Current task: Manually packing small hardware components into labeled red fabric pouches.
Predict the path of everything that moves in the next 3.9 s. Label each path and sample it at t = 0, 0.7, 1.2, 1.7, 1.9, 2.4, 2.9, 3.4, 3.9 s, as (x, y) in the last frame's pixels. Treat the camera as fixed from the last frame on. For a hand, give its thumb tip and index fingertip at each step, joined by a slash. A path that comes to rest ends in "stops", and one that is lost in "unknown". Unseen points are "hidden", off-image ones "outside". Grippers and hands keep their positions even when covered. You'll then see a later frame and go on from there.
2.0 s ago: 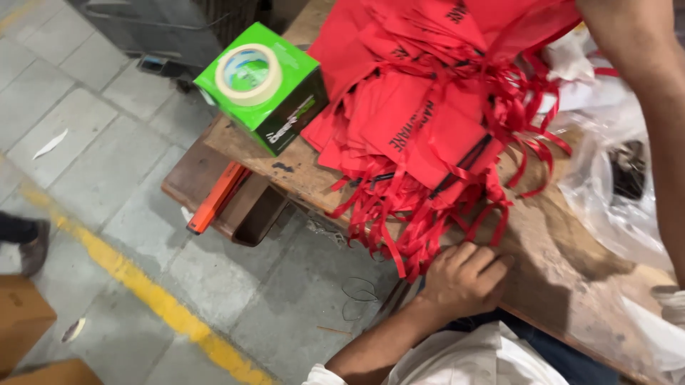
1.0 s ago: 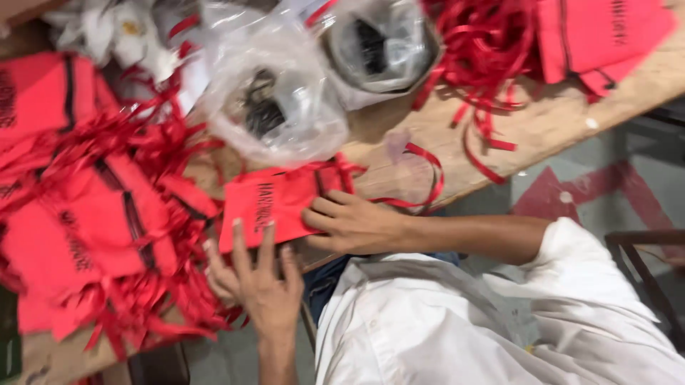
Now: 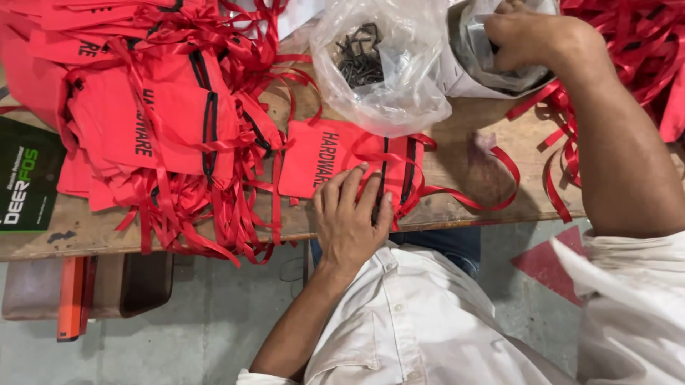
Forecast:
handful of small black screws: hidden hidden hidden hidden hidden (488, 122) (476, 125) (465, 128) (465, 128)
left hand: (386, 192)/(374, 171) (386, 195)/(373, 173) (391, 193)/(374, 172) (389, 188)/(371, 167) (389, 185)/(373, 164) (391, 187)/(387, 169) (390, 189)/(385, 173) (380, 181)/(374, 161) (361, 174)/(350, 154)
right hand: (489, 61)/(502, 30) (509, 52)/(512, 30) unknown

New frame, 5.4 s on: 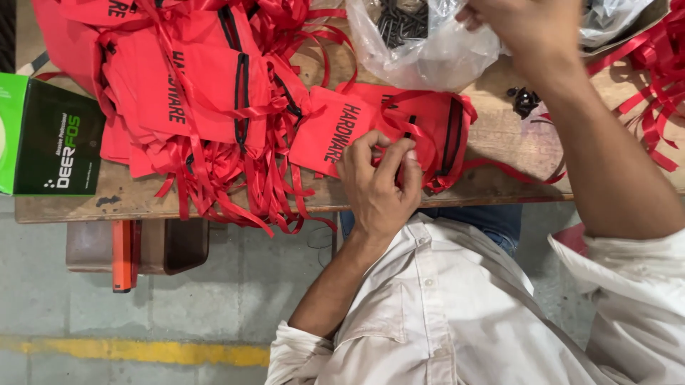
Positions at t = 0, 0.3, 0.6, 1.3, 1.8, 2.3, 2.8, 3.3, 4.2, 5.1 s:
red HARDWARE zip pouch with ribbon: (354, 136) (354, 130) (357, 130) (359, 130) (360, 130) (361, 129) (369, 129) stops
red HARDWARE zip pouch with ribbon: (409, 122) (416, 111) (422, 110) (422, 114) (424, 115) (432, 119) stops
handful of small black screws: (523, 102) (523, 102) (523, 102) (523, 102) (523, 102) (523, 102) (523, 102) (533, 103) (528, 175) (485, 195)
small metal hex key: hidden (472, 128) (473, 122) (441, 127) hidden hidden hidden hidden hidden hidden
left hand: (400, 156)/(403, 138) (454, 144)/(435, 127) (455, 140)/(432, 133) (428, 133)/(417, 135) (433, 147)/(423, 145) (435, 133)/(426, 124) (474, 281)/(496, 273) (477, 243)/(514, 225) (499, 169)/(527, 161) (464, 161)/(512, 152)

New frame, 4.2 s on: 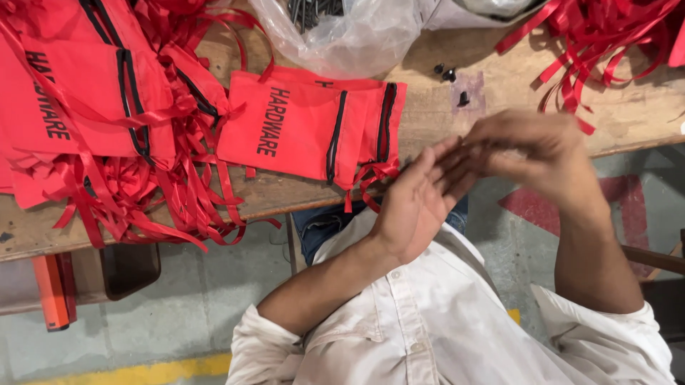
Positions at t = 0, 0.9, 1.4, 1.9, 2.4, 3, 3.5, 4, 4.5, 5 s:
handful of small black screws: (467, 156) (426, 183) (427, 186) (428, 184) (430, 181) (429, 172) (429, 174) (438, 169) (437, 160) (437, 151)
left hand: (431, 157)/(461, 144) (394, 153)/(443, 137) (398, 156)/(447, 142) (399, 154)/(447, 141) (400, 154)/(444, 134) (385, 149)/(436, 124) (385, 151)/(436, 126) (396, 144)/(439, 129) (465, 159)/(495, 117) (354, 150)/(329, 120)
right hand: (486, 137)/(477, 118) (481, 95)/(488, 89) (453, 82)/(455, 64) (504, 83)/(496, 80) (587, 58)/(499, 60) (576, 117)/(480, 104) (576, 126)/(481, 105) (573, 143)/(479, 109) (523, 138)/(480, 127) (483, 112)/(422, 119)

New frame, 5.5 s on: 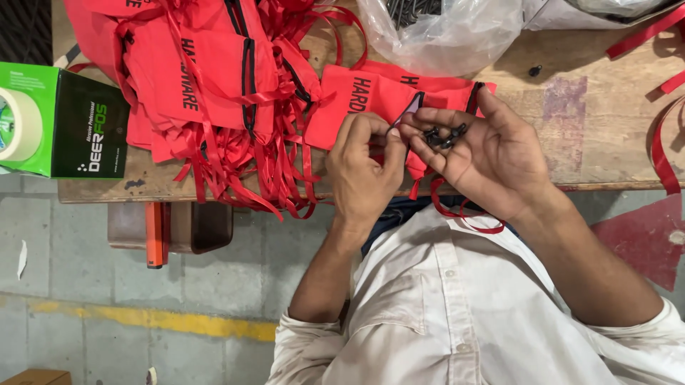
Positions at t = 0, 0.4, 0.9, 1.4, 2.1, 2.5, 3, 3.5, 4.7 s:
red HARDWARE zip pouch with ribbon: (366, 111) (372, 107) (372, 110) (372, 110) (388, 95) (402, 89) (391, 114) (395, 111) (385, 114)
handful of small black screws: (444, 137) (441, 142) (441, 142) (439, 143) (425, 126) hidden hidden hidden hidden
left hand: (393, 131)/(384, 132) (401, 132)/(394, 132) (399, 132)/(392, 131) (400, 132)/(393, 133) (404, 125)/(398, 124) (386, 114)/(380, 113) (390, 147)/(388, 137) (373, 172)/(373, 152) (385, 173)/(377, 150)
right hand: (485, 88)/(421, 115) (478, 100)/(429, 109) (492, 93)/(425, 116) (504, 89)/(422, 118) (475, 59)/(394, 86) (471, 47)/(379, 95) (461, 150)/(445, 138) (410, 191)/(403, 170) (404, 184)/(396, 165)

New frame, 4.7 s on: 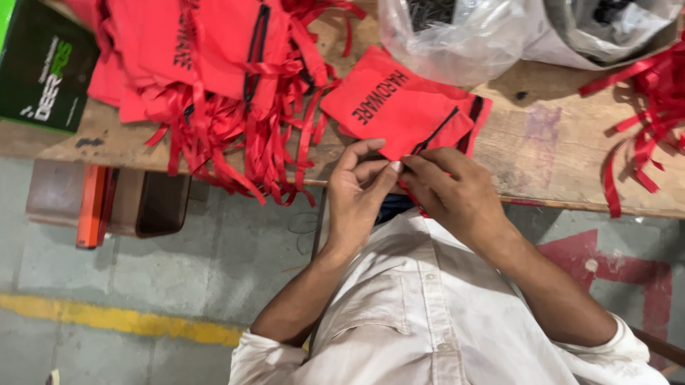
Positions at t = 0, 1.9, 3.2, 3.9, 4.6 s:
red HARDWARE zip pouch with ribbon: (454, 107) (454, 107) (454, 107) (454, 107) (415, 104)
left hand: (394, 166)/(385, 142) (422, 192)/(427, 174) (428, 202)/(434, 189) (436, 202)/(442, 188) (442, 121)/(445, 106)
right hand: (412, 179)/(408, 158) outside unknown

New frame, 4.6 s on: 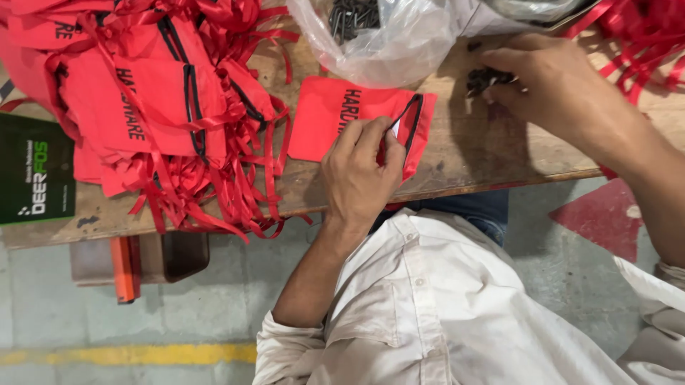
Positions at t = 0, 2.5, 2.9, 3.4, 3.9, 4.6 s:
red HARDWARE zip pouch with ribbon: (361, 126) (352, 123) (341, 119) (337, 121) stops
handful of small black screws: (487, 81) (495, 74) (473, 82) stops
left hand: (390, 136)/(389, 122) (330, 143)/(344, 126) (358, 150)/(366, 132) (359, 151)/(363, 136) stops
right hand: (489, 95)/(481, 59) (546, 74)/(538, 74) (547, 55)/(541, 52) (585, 62)/(521, 78) (494, 97)/(493, 80) (481, 97)/(496, 82)

